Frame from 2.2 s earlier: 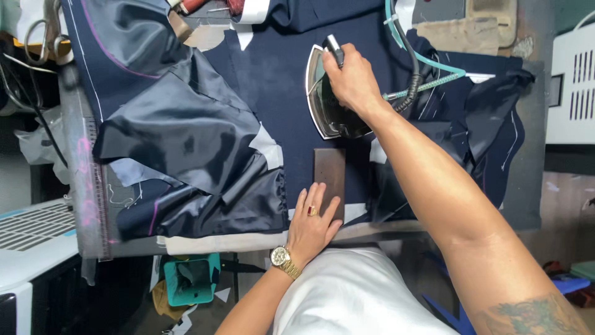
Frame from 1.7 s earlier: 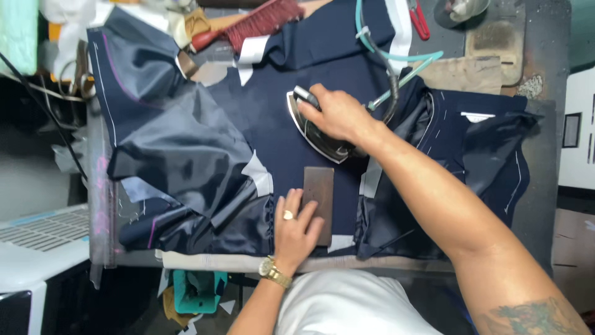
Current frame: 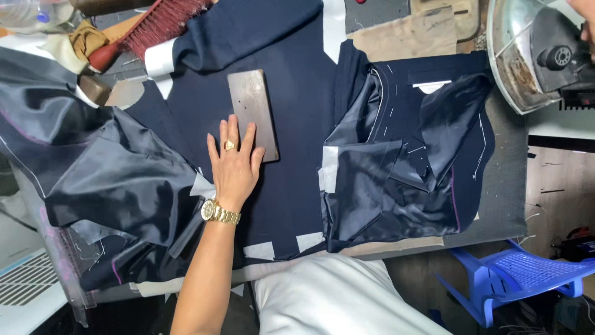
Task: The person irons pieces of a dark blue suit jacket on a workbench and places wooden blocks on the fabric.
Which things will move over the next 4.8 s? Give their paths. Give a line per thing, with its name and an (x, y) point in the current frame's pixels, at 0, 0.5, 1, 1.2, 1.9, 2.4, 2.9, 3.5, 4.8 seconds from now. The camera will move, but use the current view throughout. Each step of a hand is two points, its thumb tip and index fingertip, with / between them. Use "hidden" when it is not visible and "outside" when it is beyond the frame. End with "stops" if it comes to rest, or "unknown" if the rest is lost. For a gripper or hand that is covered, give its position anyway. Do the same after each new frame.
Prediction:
dark blue suit jacket: (265, 163) (265, 163) (265, 163) (265, 163) (277, 166) (271, 164) (272, 164) (272, 163) (271, 168)
left hand: (261, 148)/(253, 124) (330, 163)/(335, 148) (322, 152)/(326, 134) (321, 152)/(326, 134) (310, 96)/(313, 83) (325, 129)/(329, 114) (328, 138)/(331, 110) (327, 146)/(337, 109) (263, 200)/(263, 187)

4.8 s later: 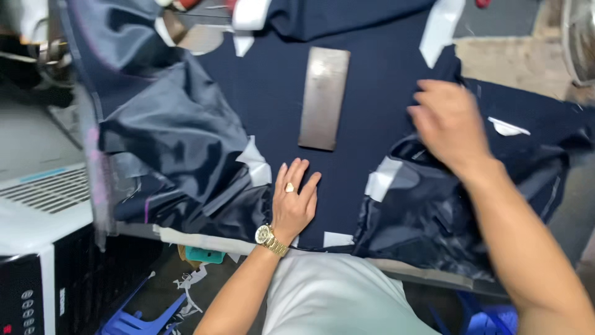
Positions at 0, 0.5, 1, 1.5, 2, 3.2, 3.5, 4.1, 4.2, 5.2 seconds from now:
left hand: (314, 186)/(320, 173) (240, 158)/(228, 140) (261, 209)/(256, 191) (230, 228)/(231, 219) (215, 236)/(214, 227) (336, 220)/(333, 198) (390, 227)/(421, 220) (378, 192)/(382, 189) (370, 191)/(377, 186) (393, 152)/(389, 151)

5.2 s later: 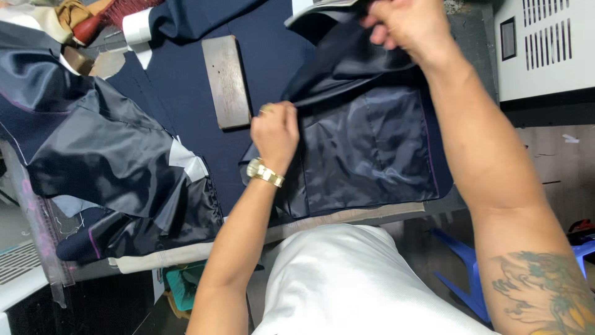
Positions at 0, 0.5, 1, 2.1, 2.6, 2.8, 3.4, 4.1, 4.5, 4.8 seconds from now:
dark blue suit jacket: (237, 140) (241, 141) (261, 136) (249, 139) (244, 142) (244, 140) (243, 148) stops
left hand: (291, 108)/(289, 109) (343, 78)/(320, 36) (287, 24)/(291, 24) (251, 152)/(242, 143) (295, 178)/(296, 169) (296, 186)/(299, 177) (287, 187)/(289, 180) (252, 216)/(252, 206) (254, 228)/(252, 214) (255, 228)/(252, 216)
right hand: (370, 6)/(367, 17) outside/(403, 12) (353, 45)/(363, 12) (313, 163)/(312, 153) (346, 108)/(353, 95) (339, 140)/(347, 120) (304, 173)/(304, 162) (357, 198)/(366, 186) (399, 184)/(412, 177) (372, 181)/(386, 175)

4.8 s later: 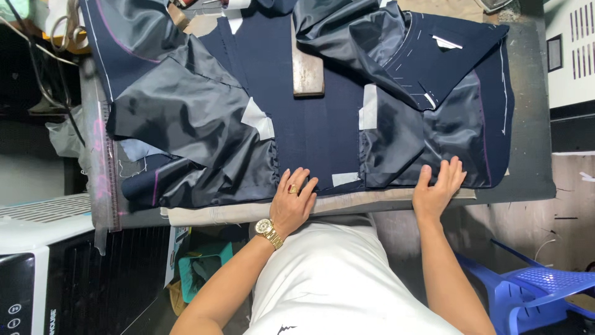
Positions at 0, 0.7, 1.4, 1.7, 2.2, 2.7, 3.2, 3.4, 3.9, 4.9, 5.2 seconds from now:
left hand: (316, 191)/(317, 178) (318, 195)/(321, 181) (319, 196)/(323, 183) (319, 196)/(323, 182) (319, 194)/(322, 180) (319, 193)/(321, 179) (317, 193)/(321, 180) (303, 189)/(306, 178) (302, 191)/(305, 181) (280, 199)/(281, 192) (320, 191)/(328, 185)
right hand: (426, 166)/(442, 160) (428, 166)/(444, 159) (431, 168)/(443, 160) (431, 168)/(443, 159) (431, 168)/(443, 160) (431, 167)/(443, 159) (432, 167)/(444, 159) (430, 170)/(444, 160) (330, 195)/(325, 187) (383, 178)/(380, 173) (386, 191)/(385, 184)

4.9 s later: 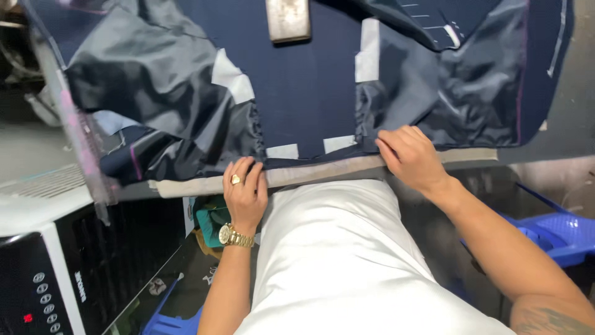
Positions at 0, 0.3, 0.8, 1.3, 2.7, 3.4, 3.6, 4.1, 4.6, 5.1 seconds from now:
thick dark brown wooden block: hidden hidden hidden hidden hidden outside outside (335, 67) (327, 87) (375, 128)
left hand: (262, 172)/(262, 164) (306, 161)/(313, 155) (337, 129)/(346, 123) (327, 108)/(335, 103) outside outside outside (343, 96)/(341, 44) (334, 115)/(321, 66) (359, 153)/(376, 111)
right hand: (380, 142)/(377, 136) (384, 156)/(383, 148) (418, 131)/(414, 127) (516, 32)/(519, 27) (408, 127)/(417, 116) (403, 142)/(403, 149) (426, 144)/(445, 135) (468, 77)/(487, 63) (434, 78)/(445, 72) (418, 103)/(430, 86)

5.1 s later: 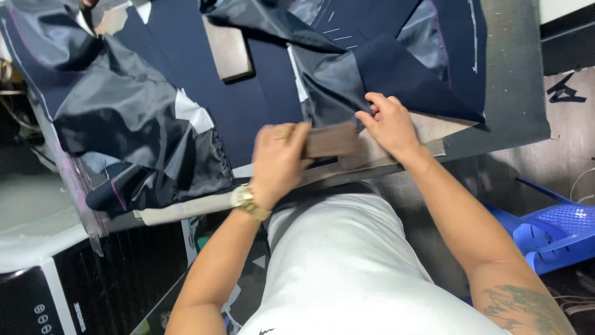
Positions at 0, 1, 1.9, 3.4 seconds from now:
thick dark brown wooden block: (318, 142) (364, 145) (368, 148) (368, 148)
dark blue suit jacket: (246, 98) (250, 95) (241, 100) (197, 115)
left hand: (306, 166)/(307, 127) (350, 161)/(349, 128) (194, 200)/(181, 191) (42, 120)/(39, 114)
right hand: (358, 115)/(365, 98) (386, 105)/(392, 92) (277, 179)/(273, 173) (191, 171)/(189, 162)

